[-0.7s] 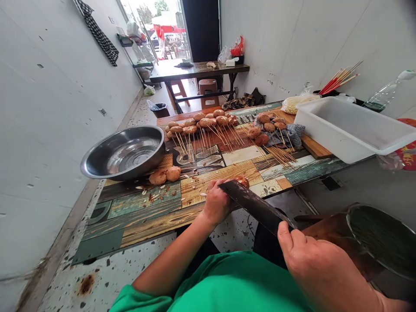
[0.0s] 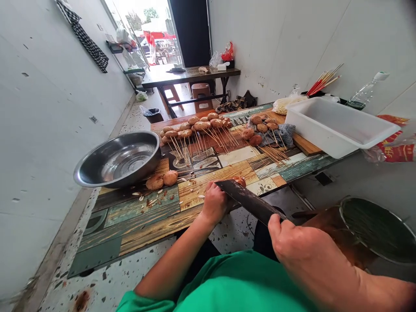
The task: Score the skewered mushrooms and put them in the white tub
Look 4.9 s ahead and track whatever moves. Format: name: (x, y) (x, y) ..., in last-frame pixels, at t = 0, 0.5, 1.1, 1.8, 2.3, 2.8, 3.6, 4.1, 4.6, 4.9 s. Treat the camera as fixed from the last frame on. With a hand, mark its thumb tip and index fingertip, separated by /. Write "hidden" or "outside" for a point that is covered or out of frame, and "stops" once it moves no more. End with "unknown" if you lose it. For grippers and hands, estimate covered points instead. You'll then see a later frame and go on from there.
black cleaver: (250, 202) (268, 189) (272, 192) (273, 190) hidden hidden (262, 203) (253, 196) (252, 208) (251, 217)
two-mushroom skewer: (237, 183) (236, 187) (236, 187) (234, 186) (235, 184) (231, 187) (224, 191) (225, 190) (235, 188) (236, 187)
left hand: (235, 194)/(232, 190) (240, 194)/(236, 185) (239, 194)/(236, 185) (237, 193)/(236, 184) (233, 179)/(232, 176) (212, 171)/(216, 170) (226, 197)/(224, 189) (227, 198)/(224, 192) (231, 199)/(229, 195) (225, 203)/(228, 195)
right hand: (288, 231)/(273, 216) (290, 205)/(301, 218) (290, 204)/(302, 212) (296, 181)/(295, 192) unknown

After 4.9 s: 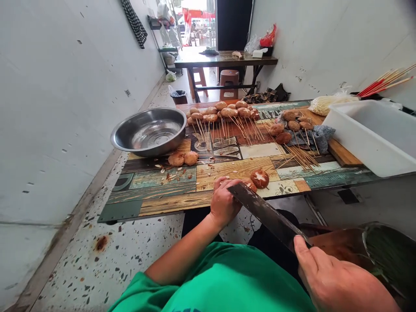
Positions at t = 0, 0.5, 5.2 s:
black cleaver: (268, 215) (262, 209) hidden
two-mushroom skewer: (254, 182) (255, 181) (264, 118)
two-mushroom skewer: (183, 159) (183, 159) (233, 168)
left hand: (242, 195)/(246, 187) (243, 194)/(246, 189) (226, 175)/(242, 165)
right hand: (318, 261)/(297, 240) (306, 252)/(287, 233) unknown

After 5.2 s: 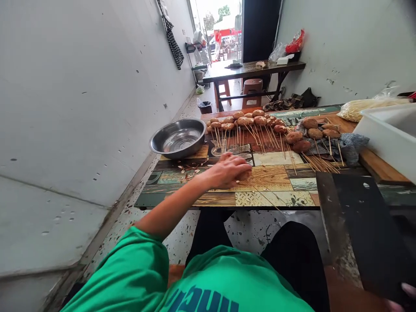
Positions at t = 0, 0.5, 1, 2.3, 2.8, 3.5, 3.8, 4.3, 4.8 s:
black cleaver: hidden (322, 210) (313, 211) (313, 211) (312, 208) (302, 213) (292, 212) (286, 207) (306, 205)
two-mushroom skewer: (242, 173) (270, 178) (268, 176) (269, 176) (270, 177) (268, 179) (272, 178) stops
left hand: (236, 179)/(251, 172) (261, 187)/(273, 179) (266, 191)/(273, 184) (265, 189)/(273, 183) (264, 189)/(274, 184) (266, 193)/(275, 187) (266, 193)/(273, 192) (265, 194)/(268, 197) (268, 195)/(276, 190)

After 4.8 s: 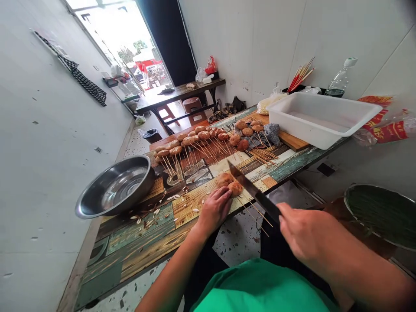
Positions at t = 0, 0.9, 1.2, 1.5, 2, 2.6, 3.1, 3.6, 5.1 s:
black cleaver: (256, 194) (268, 196) (266, 196) (272, 197) (281, 198) (285, 199) (264, 191) (253, 181) hidden
left hand: (230, 199)/(235, 192) (233, 196)/(234, 189) (234, 196)/(234, 189) (239, 189)/(233, 187) (230, 183)/(231, 187) (226, 176)/(225, 179) (209, 182)/(208, 176) (222, 184)/(224, 180) (223, 184)/(226, 183)
right hand: (285, 221)/(278, 222) (284, 211)/(295, 216) (284, 201)/(292, 206) (290, 204)/(299, 209) (300, 206)/(312, 217) (302, 210)/(314, 221) (280, 201)/(289, 207) (268, 187)/(271, 186) unknown

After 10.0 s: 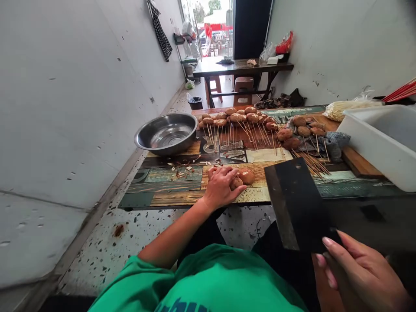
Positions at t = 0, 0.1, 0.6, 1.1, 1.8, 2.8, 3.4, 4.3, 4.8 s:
black cleaver: (299, 205) (289, 201) (278, 192) (273, 181) (259, 195) (266, 179) (279, 188) hidden hidden
left hand: (245, 186)/(239, 171) (246, 184)/(242, 173) (248, 185)/(249, 175) (248, 185)/(249, 177) (246, 187)/(248, 181) (250, 190)/(249, 179) (250, 189)/(249, 179) (247, 180)/(249, 178) (243, 172)/(244, 174)
right hand: (321, 234)/(323, 258) (308, 224)/(315, 248) (295, 211)/(306, 227) (284, 191)/(302, 206) (302, 237)/(285, 219) (295, 211)/(287, 209) (301, 196)/(309, 214) unknown

